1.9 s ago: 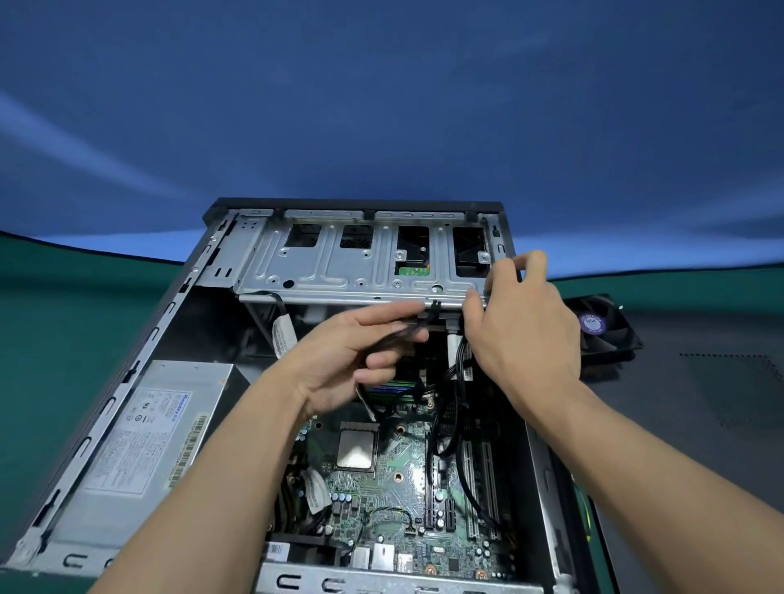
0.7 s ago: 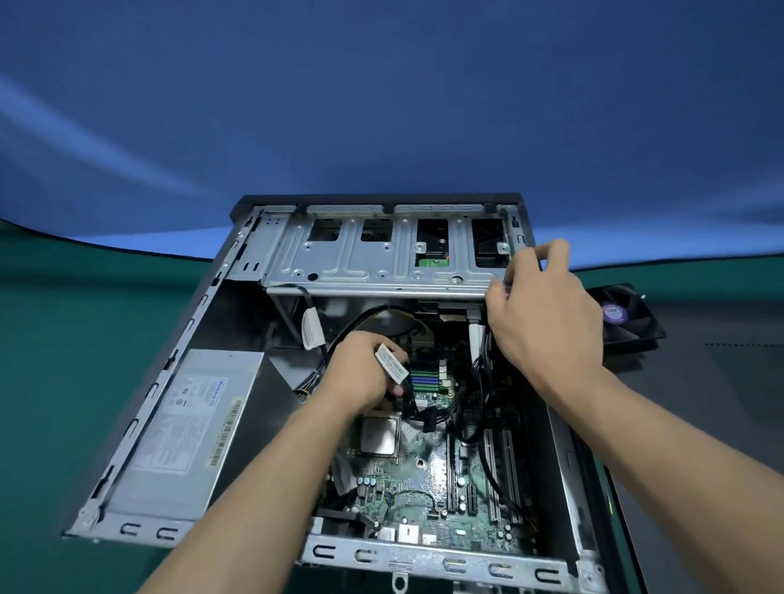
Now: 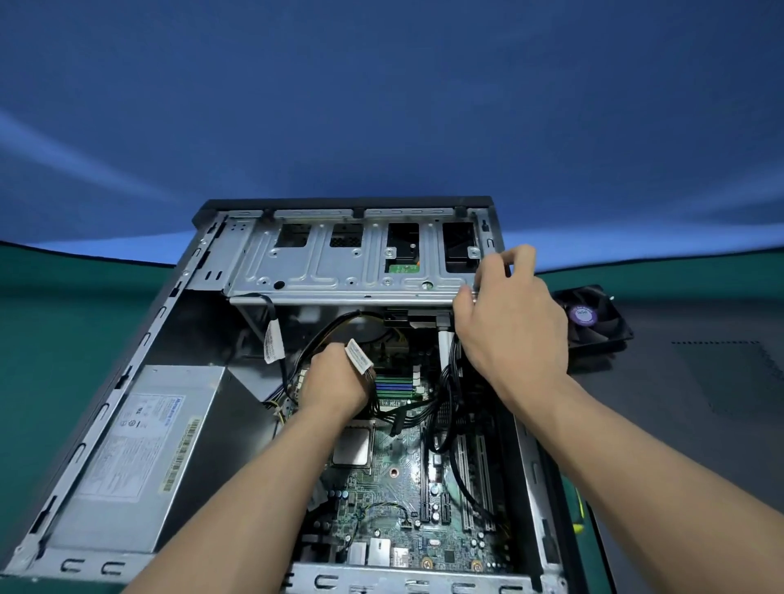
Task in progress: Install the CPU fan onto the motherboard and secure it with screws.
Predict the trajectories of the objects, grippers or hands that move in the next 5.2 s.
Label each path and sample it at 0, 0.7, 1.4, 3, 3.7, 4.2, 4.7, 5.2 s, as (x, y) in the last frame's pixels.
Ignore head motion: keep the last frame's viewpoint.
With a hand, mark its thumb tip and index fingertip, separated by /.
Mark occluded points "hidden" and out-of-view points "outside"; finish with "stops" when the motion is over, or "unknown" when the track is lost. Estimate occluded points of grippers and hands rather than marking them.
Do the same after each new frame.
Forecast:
black cable bundle with white tag: (372, 386) (358, 376) (397, 377) (375, 376) (372, 380) (370, 382) (383, 392) (389, 415)
left hand: (365, 371)/(361, 379) (400, 341)/(391, 343) (413, 383)/(414, 376) (363, 339)/(360, 334) unknown

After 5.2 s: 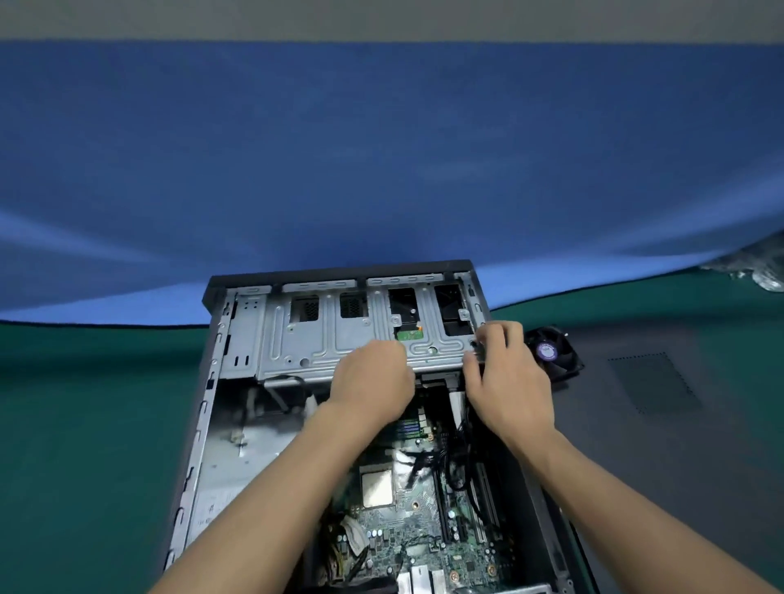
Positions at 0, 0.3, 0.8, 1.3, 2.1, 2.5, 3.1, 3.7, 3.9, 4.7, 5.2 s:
black CPU fan with heatsink: (548, 355) (548, 355) (546, 354) (541, 363) (471, 409) (426, 481) (397, 465) (383, 471) (373, 478) (375, 489) (374, 490)
black cable bundle with white tag: (404, 454) (404, 454) (404, 454) (404, 454) (385, 440) (388, 420) (393, 390) (361, 413) stops
left hand: (397, 358)/(391, 377) (438, 325)/(431, 348) (434, 331)/(433, 354) (435, 331)/(429, 356) (367, 411)/(365, 449) (360, 455)/(371, 461) (381, 393)/(389, 398) (326, 430)/(333, 438) (333, 430)/(339, 435) (313, 426)/(325, 439) (320, 423)/(320, 443)
right hand: (468, 349)/(479, 339) (479, 347)/(480, 335) (519, 356)/(508, 313) (559, 370)/(531, 316) (462, 466)/(476, 371) (412, 536)/(420, 456) (378, 510)/(397, 438) (376, 502)/(372, 414) (367, 504)/(361, 420) (367, 522)/(357, 428) (359, 453)/(360, 434)

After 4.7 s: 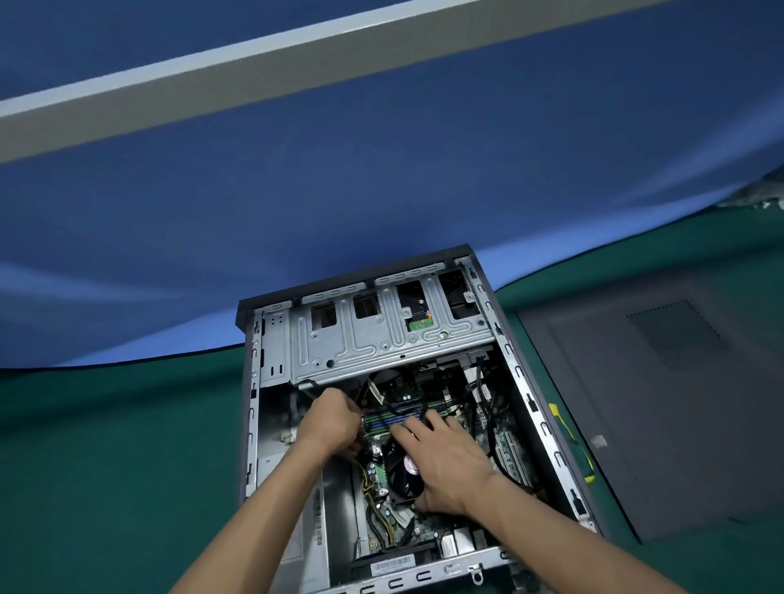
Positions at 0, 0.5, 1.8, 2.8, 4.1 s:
left hand: (348, 418)/(360, 428) (354, 415)/(357, 432) (358, 431)/(361, 440) (331, 407)/(333, 408) (347, 430)/(347, 438)
right hand: (408, 495)/(387, 414) (390, 436)/(391, 420) (394, 412)/(403, 415) stops

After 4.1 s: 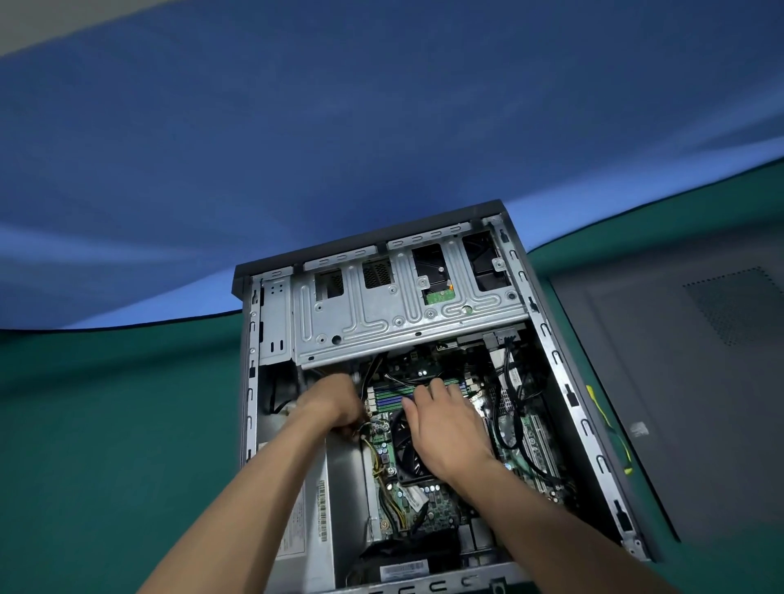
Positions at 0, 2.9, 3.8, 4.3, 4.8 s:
left hand: (356, 407)/(357, 416) (363, 420)/(352, 414) (346, 430)/(349, 428) (347, 430)/(352, 432) (360, 422)/(359, 424)

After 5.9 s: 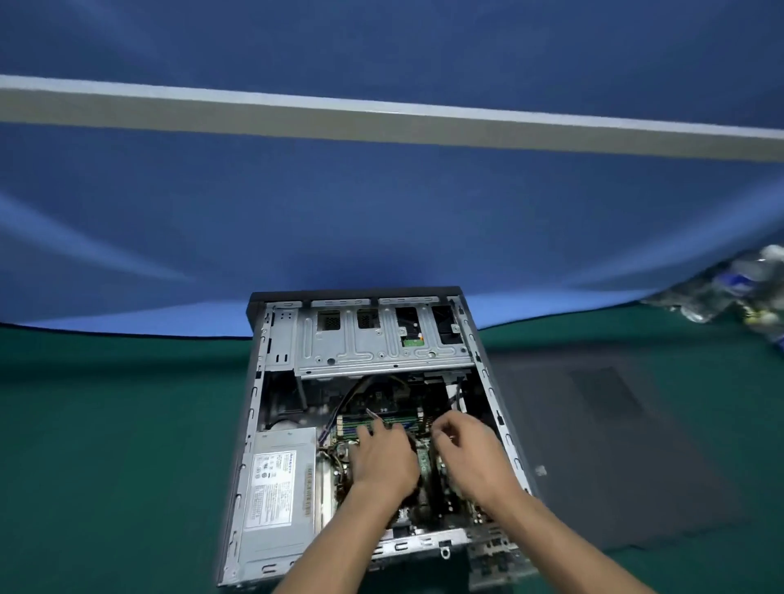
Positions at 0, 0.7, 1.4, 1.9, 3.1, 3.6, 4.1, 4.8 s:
green and yellow screwdriver: (515, 430) (517, 438) (530, 409) (511, 403) (458, 422) (457, 419) (449, 413) (446, 419)
left hand: (405, 449)/(395, 430) (425, 452)/(406, 414) (419, 448)/(404, 416) (408, 446)/(394, 415) (418, 459)/(393, 417) (417, 460)/(394, 421) (413, 459)/(402, 415) (419, 460)/(402, 426)
right hand: (435, 431)/(428, 435) (523, 436)/(524, 436) (527, 442)/(538, 446) (525, 390)/(538, 385) (456, 399)/(466, 393) (459, 393)/(470, 392) (445, 372)/(464, 381) (438, 383)/(450, 375)

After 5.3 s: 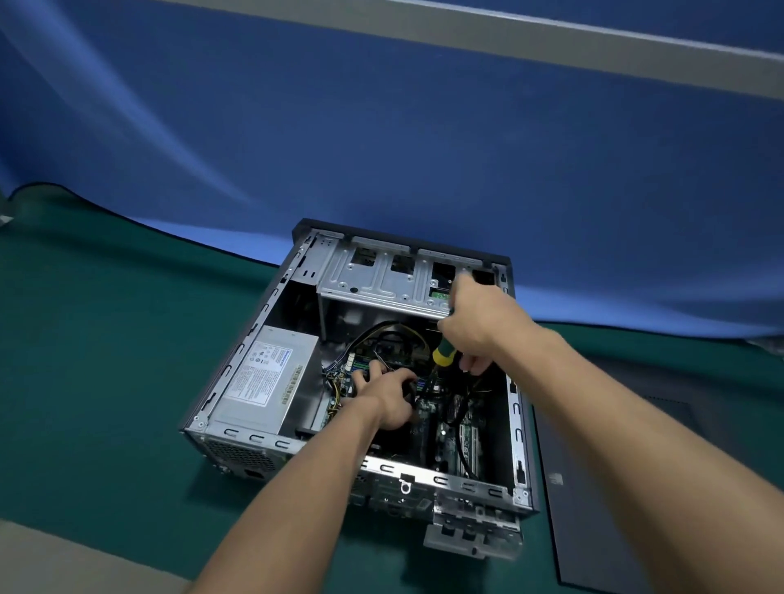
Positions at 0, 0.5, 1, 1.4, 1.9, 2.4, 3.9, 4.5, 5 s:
right hand: (455, 322)/(456, 306) (430, 329)/(441, 303) (434, 316)/(449, 301) (457, 323)/(470, 312) (457, 332)/(458, 327) (441, 334)/(447, 315) (458, 319)/(466, 317) (463, 317)/(467, 311) (460, 322)/(464, 327)

